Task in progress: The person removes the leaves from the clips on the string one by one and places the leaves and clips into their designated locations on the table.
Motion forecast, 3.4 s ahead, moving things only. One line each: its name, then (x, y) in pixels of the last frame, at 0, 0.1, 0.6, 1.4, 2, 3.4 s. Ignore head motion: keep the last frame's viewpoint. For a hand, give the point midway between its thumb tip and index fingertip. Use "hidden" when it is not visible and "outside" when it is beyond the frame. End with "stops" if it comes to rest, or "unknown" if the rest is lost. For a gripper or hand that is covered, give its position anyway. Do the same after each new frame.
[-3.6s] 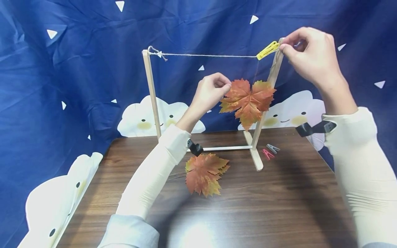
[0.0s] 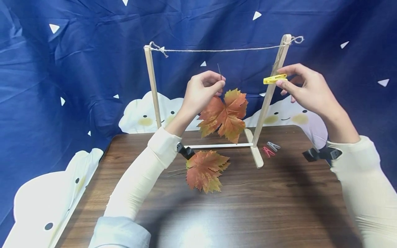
orange maple leaf: (226, 115) (223, 117) (216, 126) (212, 140) (208, 153) (209, 167)
yellow clothespin: (275, 79) (275, 82) (273, 95) (275, 114) (275, 128) (281, 152)
left hand: (229, 82) (225, 85) (212, 95) (196, 114) (185, 133) (185, 165)
right hand: (282, 78) (281, 81) (279, 97) (280, 116) (278, 130) (285, 153)

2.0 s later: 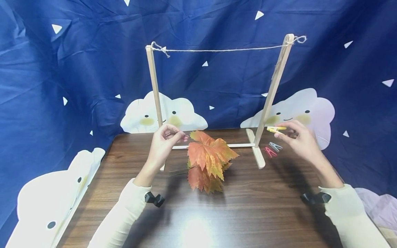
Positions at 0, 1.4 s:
orange maple leaf: (210, 153) (210, 168)
yellow clothespin: (277, 129) (283, 152)
left hand: (186, 133) (187, 165)
right hand: (280, 131) (287, 154)

